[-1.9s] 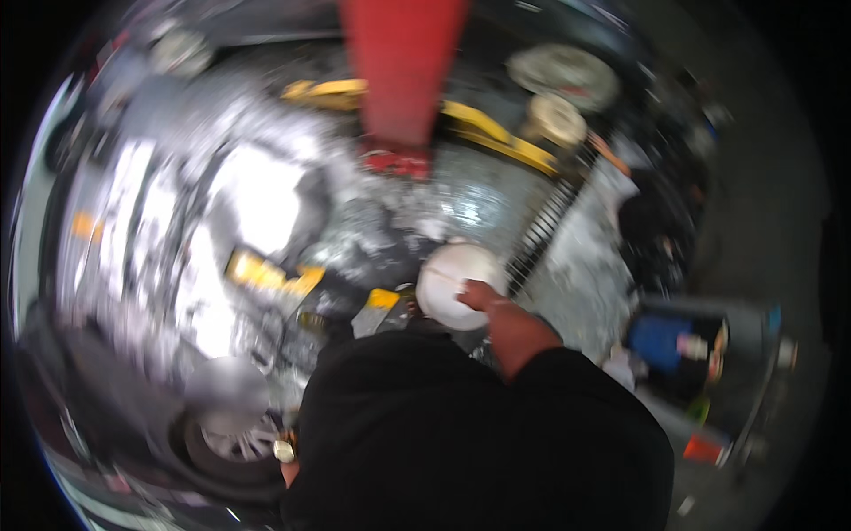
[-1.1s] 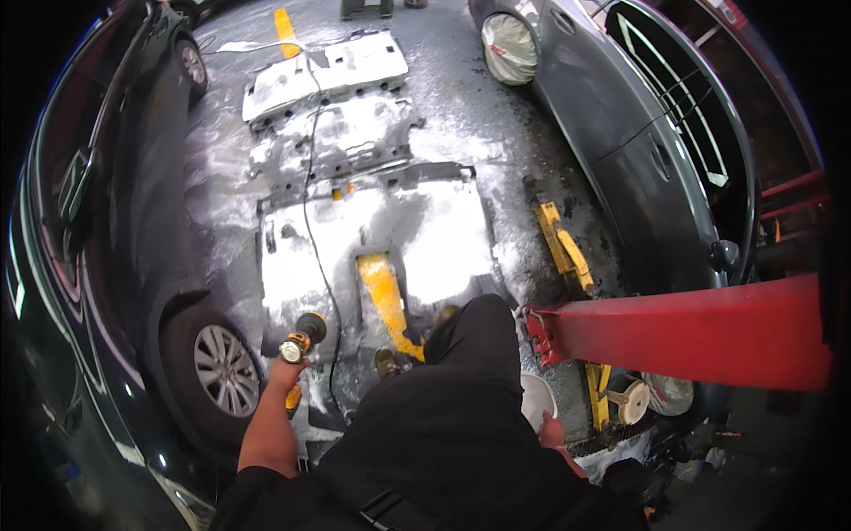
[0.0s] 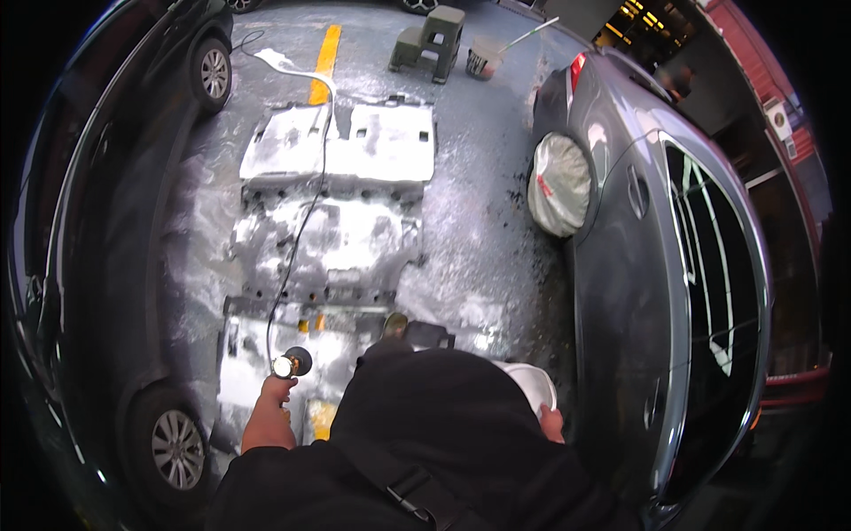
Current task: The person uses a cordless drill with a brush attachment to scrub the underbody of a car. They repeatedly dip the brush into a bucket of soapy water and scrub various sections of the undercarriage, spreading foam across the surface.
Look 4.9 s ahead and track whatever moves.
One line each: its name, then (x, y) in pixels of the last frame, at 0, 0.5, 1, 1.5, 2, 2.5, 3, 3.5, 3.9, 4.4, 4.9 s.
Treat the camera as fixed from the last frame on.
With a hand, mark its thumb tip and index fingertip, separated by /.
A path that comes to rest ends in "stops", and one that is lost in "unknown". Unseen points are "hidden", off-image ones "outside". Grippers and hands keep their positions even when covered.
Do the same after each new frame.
yellow and black cordless drill with round brush: (286, 365) (341, 232) (364, 263) (416, 174) (467, 131) (411, 158) (386, 161) (372, 162) (372, 163) (375, 163) (381, 158)
white plastic bucket of soapy foam: (531, 388) (555, 285) (518, 159) (479, 104) (469, 126) (462, 113) (429, 111) (430, 113) (431, 113) (430, 118) (464, 108)
left hand: (296, 377)/(290, 380) (349, 248)/(339, 248) (383, 272)/(376, 279) (434, 176)/(425, 187) (479, 131)/(468, 132) (423, 156)/(418, 162) (398, 161)/(389, 167) (384, 161)/(379, 168) (384, 163)/(377, 171) (387, 163)/(379, 170) (394, 158)/(387, 163)
right hand: (542, 400)/(543, 408) (580, 270)/(582, 278) (522, 158)/(527, 165) (480, 111)/(484, 117) (496, 123)/(499, 128) (484, 105)/(485, 98) (423, 102)/(426, 89) (409, 115)/(412, 104) (419, 113)/(420, 103) (426, 115)/(423, 105) (485, 89)/(481, 84)

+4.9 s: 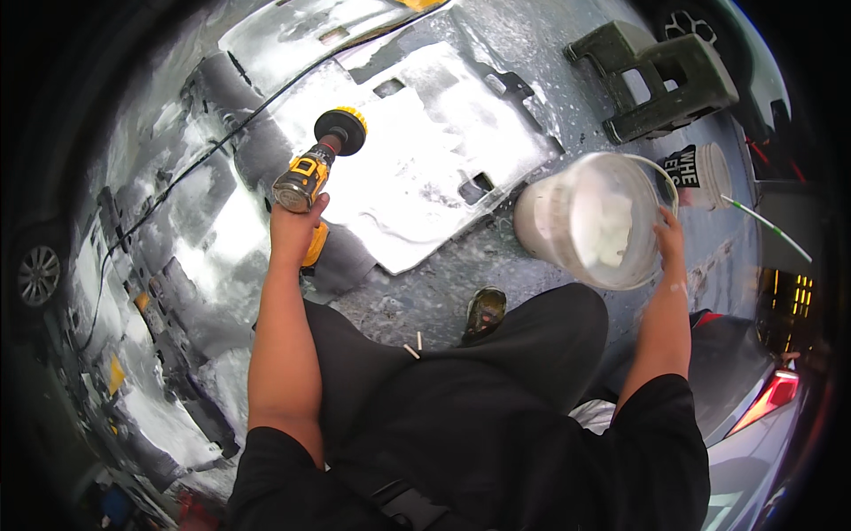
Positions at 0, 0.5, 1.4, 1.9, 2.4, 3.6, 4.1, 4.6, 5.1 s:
yellow and black cordless drill with round brush: (306, 175) (411, 177) (404, 232) (414, 244) (431, 206) (444, 134) (376, 209) (343, 191) (385, 219)
white plastic bucket of soapy foam: (592, 219) (570, 218) stops
left hand: (327, 196)/(316, 193) (410, 245)/(414, 191) (436, 289)/(413, 240) (453, 299)/(437, 286) (438, 296)/(425, 279) (407, 297)/(398, 282) (386, 220)/(350, 209) (370, 223)/(331, 227) (335, 353)/(303, 306)
right hand: (654, 228)/(659, 213) (406, 232)/(404, 207) (402, 254)/(415, 223) (413, 264)/(424, 231) (427, 229)/(440, 199) (434, 154)/(454, 139) (381, 227)/(388, 197) (342, 213)/(351, 187) (389, 240)/(391, 206)

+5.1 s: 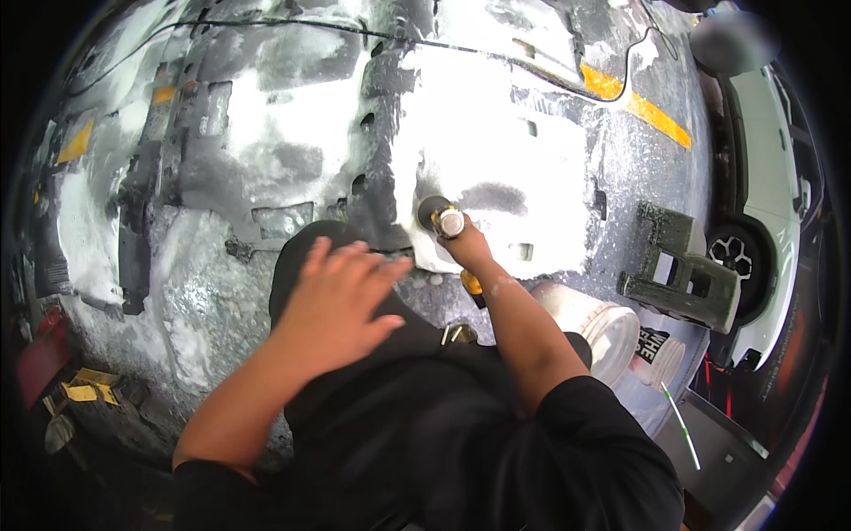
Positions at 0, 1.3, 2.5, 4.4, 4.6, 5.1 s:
yellow and black cordless drill with round brush: (447, 220) (459, 108) (530, 171) (563, 285) (575, 273) (588, 273)
left hand: (390, 320)/(399, 261) (329, 317)/(305, 266) (321, 301)/(310, 248) (343, 274)/(342, 222) (345, 272)/(342, 220) (337, 270)/(328, 218)
right hand: (438, 240)/(457, 214) (446, 128)/(455, 124) (517, 181)/(531, 180) (549, 279)/(546, 288) (559, 267)/(557, 275) (575, 261)/(574, 268)

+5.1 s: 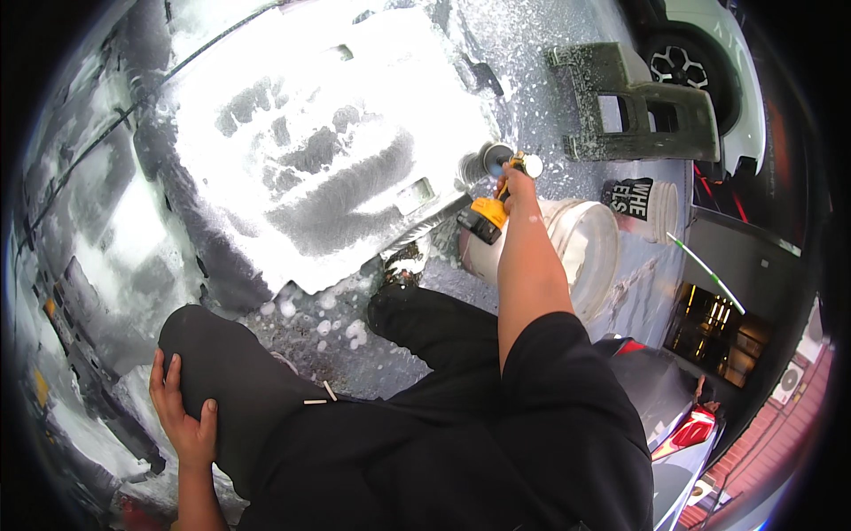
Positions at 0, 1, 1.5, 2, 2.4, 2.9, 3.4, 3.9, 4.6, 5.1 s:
yellow and black cordless drill with round brush: (521, 166) (477, 144) (493, 139) (449, 132) (476, 92) (433, 77) (409, 66) (390, 15) (408, 7) (508, 97)
left hand: (210, 399)/(174, 357) (213, 394)/(174, 352) (213, 404)/(171, 363) (212, 403)/(167, 368) (213, 441)/(166, 421) (240, 445)/(188, 434) (243, 445)/(191, 439) (268, 470)/(216, 474) (275, 467)/(219, 470) (258, 449)/(202, 446)
right hand: (498, 161)/(501, 169) (463, 167)/(469, 167) (472, 159)/(478, 157) (446, 160)/(450, 153) (466, 117)/(471, 113) (434, 104)/(439, 98) (414, 90)/(419, 84) (390, 39)/(395, 37) (404, 29)/(409, 27) (509, 116)/(509, 107)

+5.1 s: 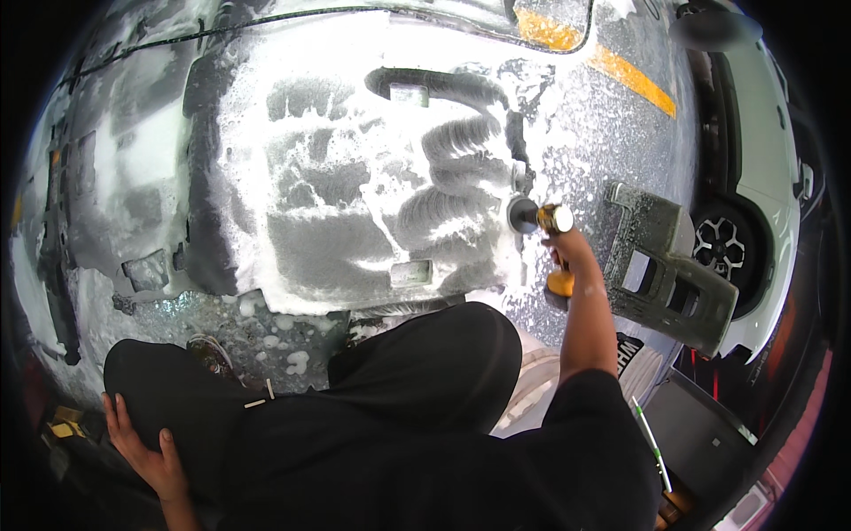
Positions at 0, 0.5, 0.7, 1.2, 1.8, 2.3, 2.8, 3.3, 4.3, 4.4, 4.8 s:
yellow and black cordless drill with round brush: (553, 219) (537, 152) (527, 104) (520, 167) (468, 153) (456, 120) (439, 235) (383, 152) (301, 28) (303, 38) (289, 117)
right hand: (543, 238)/(548, 229) (519, 173)/(526, 168) (511, 133)/(516, 131) (509, 195)/(516, 190) (471, 185)/(477, 163) (458, 157)/(463, 130) (443, 248)/(435, 209) (402, 177)/(392, 147) (302, 57)/(309, 51) (306, 70)/(314, 64) (298, 142)/(307, 131)

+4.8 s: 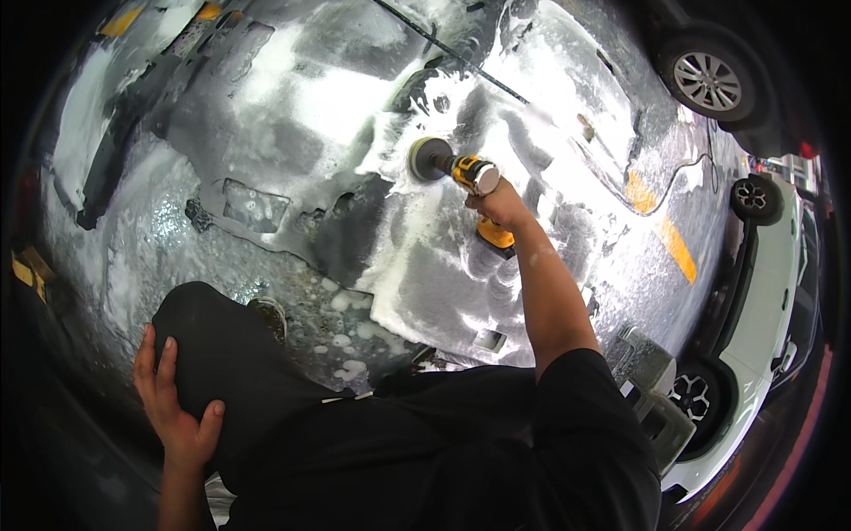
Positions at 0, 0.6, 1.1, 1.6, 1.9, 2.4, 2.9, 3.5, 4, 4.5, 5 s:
yellow and black cordless drill with round brush: (473, 174) (490, 111) (454, 163) (414, 241) (402, 270) (434, 341) (330, 264) (331, 253) (400, 256) (469, 182) (493, 101)
left hand: (217, 402)/(165, 338) (208, 409)/(156, 349) (207, 389)/(161, 325) (301, 322)/(285, 242) (425, 272)/(387, 237) (435, 356)/(436, 319) (351, 281)/(332, 257) (344, 272)/(331, 246) (418, 281)/(404, 239) (450, 241)/(428, 191) (360, 245)/(343, 199)
right hand: (471, 199)/(478, 194) (476, 138)/(480, 131) (456, 197)/(458, 188) (418, 271)/(414, 235) (391, 283)/(403, 254) (418, 349)/(436, 331) (322, 294)/(344, 262) (325, 289)/(351, 253) (391, 281)/(406, 251) (449, 211)/(451, 206) (467, 126)/(472, 127)

